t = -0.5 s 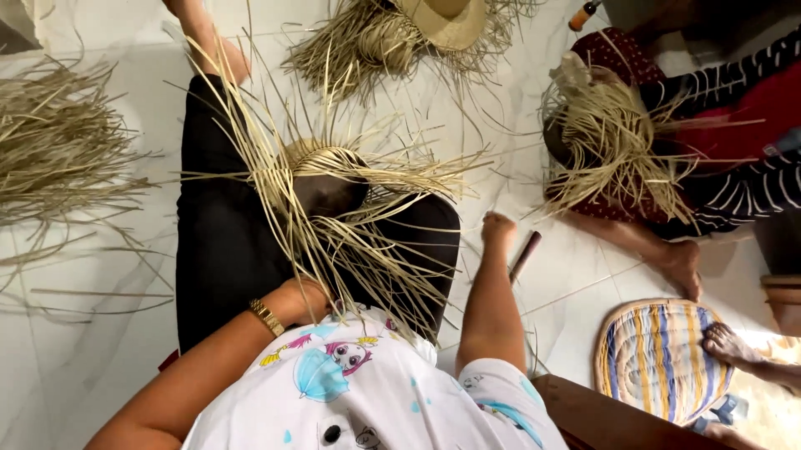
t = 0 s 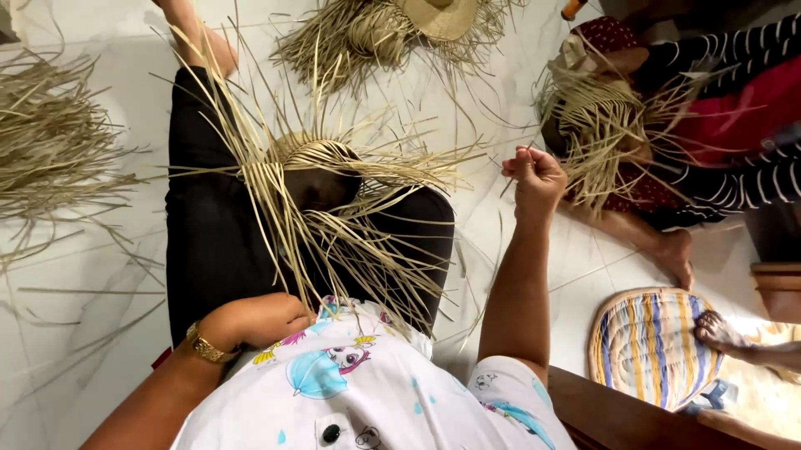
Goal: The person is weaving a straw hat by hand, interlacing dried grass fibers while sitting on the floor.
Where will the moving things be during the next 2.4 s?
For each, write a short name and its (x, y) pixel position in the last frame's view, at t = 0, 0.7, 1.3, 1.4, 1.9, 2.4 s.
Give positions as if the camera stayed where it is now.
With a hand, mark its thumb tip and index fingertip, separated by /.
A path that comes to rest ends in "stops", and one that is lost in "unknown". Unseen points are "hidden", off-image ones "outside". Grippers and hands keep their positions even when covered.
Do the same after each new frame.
single dried straw strand: (498, 238) (489, 228) (510, 218) (505, 215) (324, 257) (314, 189)
left hand: (311, 323)/(299, 337) (312, 319)/(304, 324) (252, 355)/(275, 353) (209, 377)/(235, 387) (310, 242)/(309, 288) (122, 262)/(123, 301)
right hand: (526, 150)/(523, 151) (455, 232)/(457, 229) (526, 169)/(525, 172) (519, 166)/(518, 168) (341, 243)/(326, 239) (474, 145)/(468, 143)

